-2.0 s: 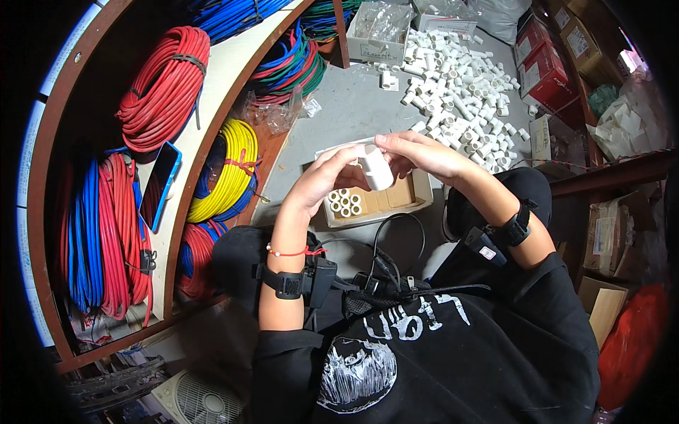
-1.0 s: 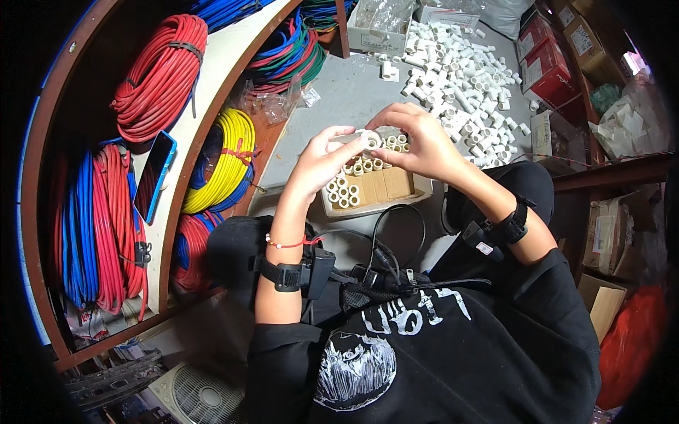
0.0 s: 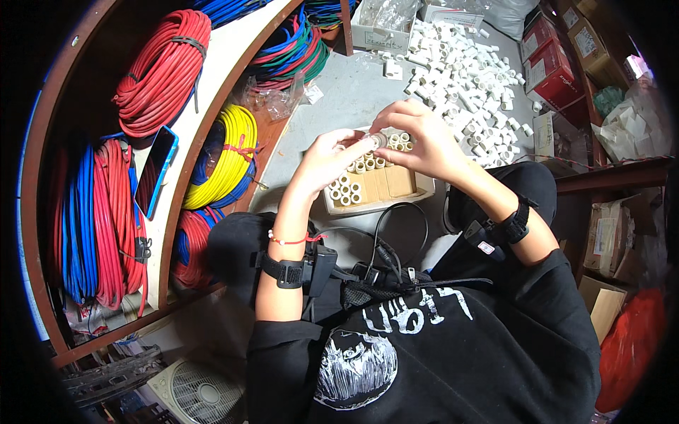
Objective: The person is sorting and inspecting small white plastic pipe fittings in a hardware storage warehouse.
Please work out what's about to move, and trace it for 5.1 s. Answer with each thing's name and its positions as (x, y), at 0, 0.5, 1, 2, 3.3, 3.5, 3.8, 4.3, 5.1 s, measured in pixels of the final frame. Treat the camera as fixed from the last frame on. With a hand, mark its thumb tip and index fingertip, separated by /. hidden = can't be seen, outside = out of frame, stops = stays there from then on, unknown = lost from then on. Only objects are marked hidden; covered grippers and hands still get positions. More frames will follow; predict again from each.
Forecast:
white plastic pipe coupling: (376, 141) (376, 141) (377, 141) (377, 143) (378, 136) (380, 132) stops
left hand: (368, 144)/(368, 142) (370, 143)/(369, 139) (371, 144)/(369, 138) (370, 146)/(367, 140) (363, 138)/(368, 137) (364, 140)/(369, 143) (371, 146)/(377, 144) (365, 159)/(374, 138) (361, 151)/(368, 122)
right hand: (384, 151)/(380, 132) (384, 152)/(380, 133) (383, 152)/(380, 134) (383, 155)/(381, 135) (387, 151)/(382, 128) (387, 147)/(385, 125) (389, 139)/(388, 119) stops

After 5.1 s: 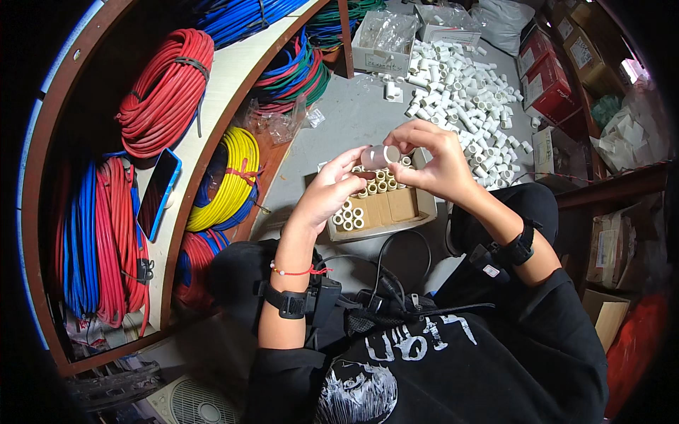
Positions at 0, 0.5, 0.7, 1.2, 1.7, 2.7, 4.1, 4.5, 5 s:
white plastic pipe coupling: (379, 157) (381, 157) (385, 153) (389, 143) (377, 161) (382, 158) (380, 162) (384, 155) (378, 160)
left hand: (364, 180)/(371, 150) (357, 169)/(365, 146) (352, 162)/(361, 144) (359, 164)/(364, 151) (354, 162)/(364, 149) (347, 157)/(356, 144) (350, 159)/(357, 143) (346, 156)/(355, 144) (355, 169)/(364, 151)
right hand: (397, 165)/(394, 146) (397, 167)/(393, 146) (400, 163)/(396, 142) (403, 154)/(402, 133) (392, 172)/(391, 149) (392, 167)/(390, 145) (392, 176)/(387, 150) (394, 165)/(392, 145) (391, 173)/(388, 150)

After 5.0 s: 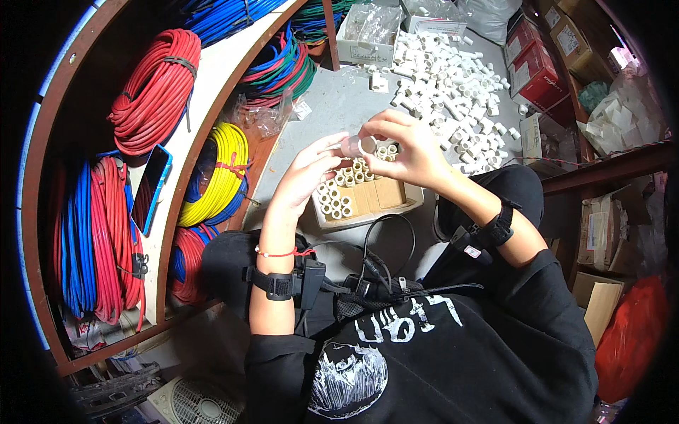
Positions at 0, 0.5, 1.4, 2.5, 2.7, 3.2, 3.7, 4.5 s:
white plastic pipe coupling: (359, 146) (356, 152) (359, 143) (344, 145) (343, 142) (350, 139) (353, 140) (354, 151)
left hand: (336, 156)/(346, 138) (331, 156)/(342, 133) (336, 156)/(345, 141) (339, 145)/(347, 142) (336, 143)/(345, 137) (348, 153)/(346, 130) (350, 158)/(343, 132) (350, 150)/(349, 145)
right hand: (370, 158)/(367, 135) (369, 167)/(363, 142) (370, 155)/(366, 132) (357, 164)/(354, 120) (357, 151)/(355, 137) (362, 151)/(359, 134) (368, 151)/(361, 134) (366, 163)/(361, 137)

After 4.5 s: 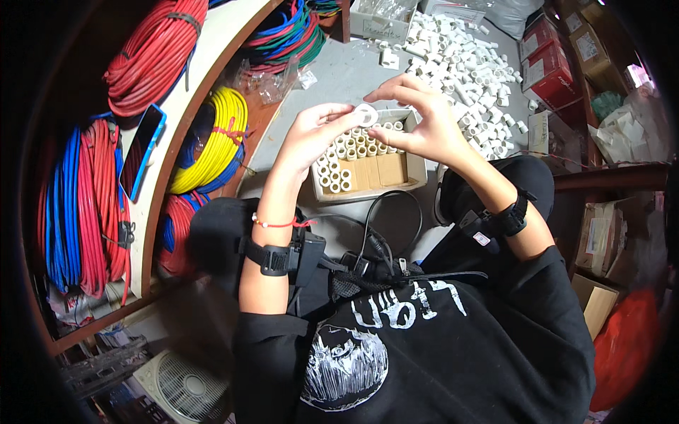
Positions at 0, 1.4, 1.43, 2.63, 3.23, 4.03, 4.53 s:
white plastic pipe coupling: (365, 116) hidden hidden hidden hidden hidden (359, 176)
left hand: (362, 113)/(360, 109) (298, 125)/(297, 116) (299, 125)/(299, 116) (302, 122)/(300, 111) (304, 121)/(305, 114) (308, 118)/(307, 117) (310, 117)/(312, 116)
right hand: (379, 128)/(377, 100) (351, 164)/(349, 158) (352, 163)/(349, 158) (352, 167)/(354, 163) (353, 169)/(355, 165) (352, 180)/(365, 173) (352, 182)/(362, 185)

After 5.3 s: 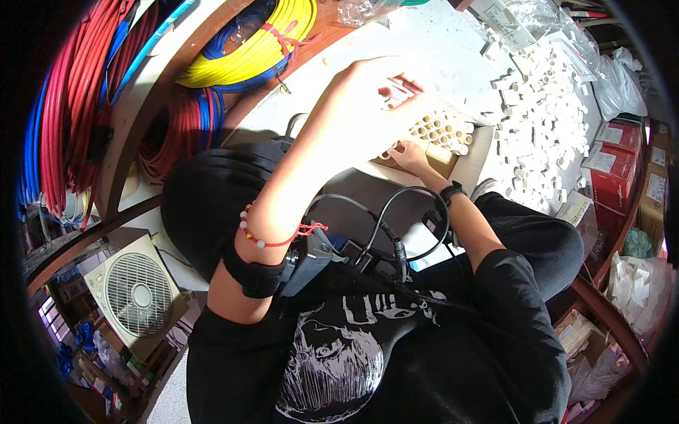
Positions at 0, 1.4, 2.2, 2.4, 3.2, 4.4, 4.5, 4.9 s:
white plastic pipe coupling: hidden hidden (492, 151) (492, 150) (552, 70) (513, 146) (512, 144) (547, 171)
left hand: (424, 102)/(423, 95) (460, 128)/(459, 121) (454, 159)/(458, 137) (449, 158)/(453, 136) (523, 92)/(520, 118) (506, 175)/(506, 125) (505, 176)/(506, 121) (465, 70)/(467, 100)
right hand: (387, 151)/(396, 154) (482, 129)/(484, 117) (500, 144)/(498, 151) (499, 145)/(499, 149) (569, 111)/(556, 98) (521, 178)/(516, 130) (518, 174)/(516, 130) (576, 187)/(530, 151)

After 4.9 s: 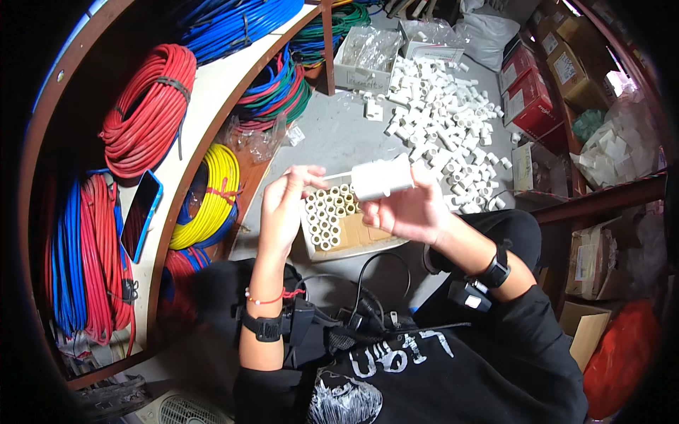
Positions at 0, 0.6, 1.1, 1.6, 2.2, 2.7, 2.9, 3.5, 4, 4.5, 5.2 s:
white plastic pipe coupling: (382, 178) (411, 257) (428, 286) (410, 273) (361, 197) (362, 205) (360, 205) (349, 200) (365, 235) (369, 240) (361, 207)
left hand: (296, 168)/(321, 178) (328, 175)/(331, 175) (326, 171)/(339, 176) (305, 163)/(337, 175) (336, 217)/(345, 163) (344, 221)/(357, 181) (345, 224)/(353, 184) (342, 202)/(333, 198) (354, 257)/(340, 223) (356, 278)/(341, 226) (339, 201)/(350, 213)
right hand: (411, 166)/(365, 176) (447, 229)/(364, 262) (481, 267)/(364, 285) (444, 246)/(359, 269) (377, 182)/(361, 197) (376, 181)/(362, 206) (372, 177)/(365, 205) (364, 209)/(358, 197) (379, 255)/(377, 222) (384, 263)/(377, 223) (385, 213)/(375, 195)

